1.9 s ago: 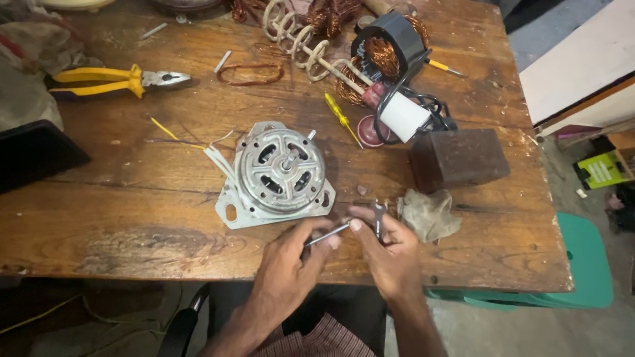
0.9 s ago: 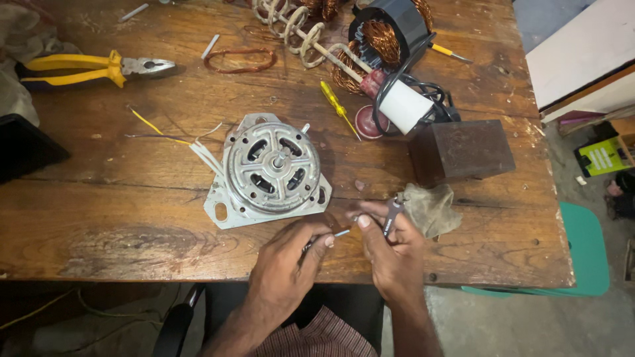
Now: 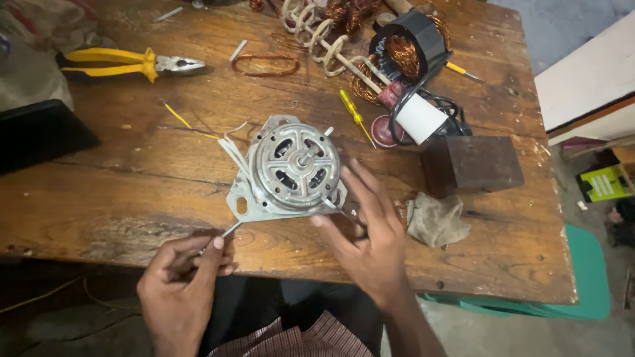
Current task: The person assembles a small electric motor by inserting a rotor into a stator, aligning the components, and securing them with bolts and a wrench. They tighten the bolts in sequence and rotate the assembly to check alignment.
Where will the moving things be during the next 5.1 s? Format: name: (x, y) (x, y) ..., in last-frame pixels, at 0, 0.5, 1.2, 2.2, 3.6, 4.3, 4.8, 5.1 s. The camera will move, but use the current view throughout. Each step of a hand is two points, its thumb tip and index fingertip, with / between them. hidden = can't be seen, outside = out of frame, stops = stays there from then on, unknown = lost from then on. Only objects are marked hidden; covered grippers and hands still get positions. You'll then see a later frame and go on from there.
silver electric motor: (293, 169) (287, 158) (291, 157) (292, 159) (314, 134) stops
silver open-end wrench: (347, 215) (334, 168) hidden hidden (367, 124) stops
long silver bolt: (221, 236) (236, 233) outside (177, 248) (282, 173) (278, 178) (269, 173) (276, 176)
black smartphone: (38, 135) (38, 135) (1, 141) (73, 174) stops
left hand: (216, 245)/(211, 242) (228, 243)/(218, 247) outside (169, 215)/(169, 214) (270, 186)/(263, 179) (279, 172)/(271, 167) (274, 163)/(266, 155) (286, 170)/(278, 153)
right hand: (312, 219)/(346, 170) (295, 196)/(315, 132) (299, 190)/(318, 127) (299, 195)/(321, 132) (349, 128)/(345, 114) stops

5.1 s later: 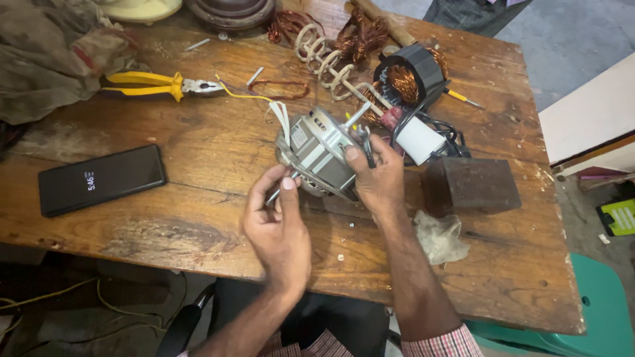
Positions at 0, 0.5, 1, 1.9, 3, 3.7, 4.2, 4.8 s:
silver electric motor: (320, 153) (322, 151) (319, 152) (304, 171) (308, 180) stops
silver open-end wrench: (368, 149) (368, 149) (367, 151) hidden (385, 224) (366, 226) (362, 215) (360, 219)
long silver bolt: (281, 189) (296, 179) (292, 179) hidden hidden hidden hidden hidden
left hand: (290, 184)/(285, 169) (312, 179)/(270, 143) (297, 192)/(277, 153) (266, 197)/(268, 189) (316, 214)/(321, 201) stops
right hand: (348, 150)/(347, 139) (350, 150)/(350, 138) (346, 154)/(349, 143) (309, 203)/(328, 147) (369, 222)/(373, 217) (345, 216)/(351, 203) (336, 214)/(345, 206) (334, 213)/(342, 209)

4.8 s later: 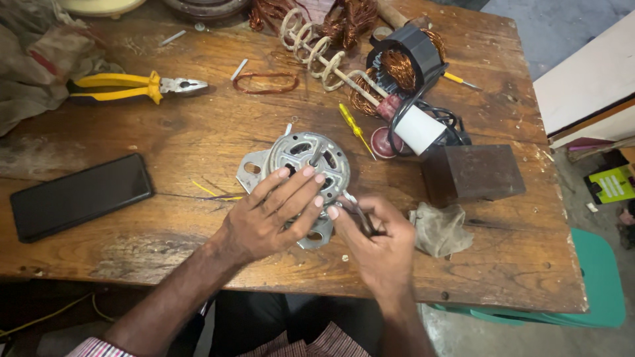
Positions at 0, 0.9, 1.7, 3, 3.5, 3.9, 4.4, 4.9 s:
silver open-end wrench: (361, 216) (358, 223) (358, 272) (337, 280) (363, 217) (328, 261) (370, 239) (375, 232)
left hand: (315, 212)/(317, 200) (311, 213)/(315, 201) (307, 210)/(313, 199) (306, 208)/(312, 196) (304, 207)/(317, 182) (304, 208)/(317, 190) (310, 212)/(322, 195) (315, 214)/(326, 199)
right hand: (334, 212)/(341, 207) (332, 224)/(340, 213) (325, 248)/(325, 234) (323, 270)/(327, 248) (348, 216)/(347, 221) (333, 224)/(317, 234) (354, 238)/(347, 242) (361, 229)/(355, 232)

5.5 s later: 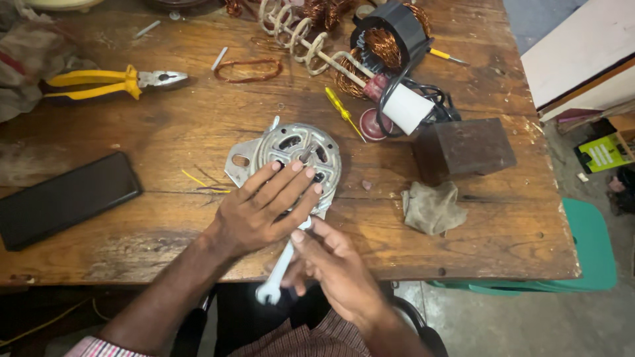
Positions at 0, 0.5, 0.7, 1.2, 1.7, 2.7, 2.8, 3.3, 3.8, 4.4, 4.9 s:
silver open-end wrench: (284, 261) (361, 217) (332, 248) (352, 236) (324, 250) (355, 225) (338, 247) (358, 229) (302, 248) (332, 263) (362, 216)
right hand: (300, 236)/(287, 234) (344, 215)/(338, 221) (328, 215)/(317, 224) (351, 229)/(337, 234) (328, 230)/(315, 237) (340, 220)/(337, 230) (332, 223)/(322, 234) (347, 224)/(338, 238) (310, 223)/(294, 236) (331, 245)/(318, 259) (346, 211)/(340, 228)

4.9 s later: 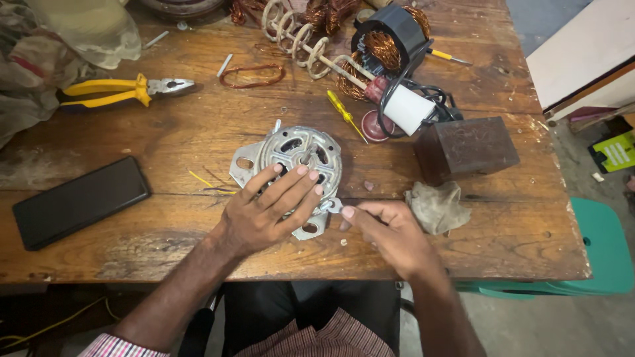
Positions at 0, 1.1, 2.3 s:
silver open-end wrench: (365, 217) (314, 279) (386, 310)
small grey rag: (438, 207) (438, 207) (338, 268)
left hand: (312, 206)/(316, 192) (307, 202)/(315, 188) (325, 270)/(337, 261)
right hand: (350, 212)/(344, 229) (314, 266)/(299, 276) (342, 290)/(345, 266)

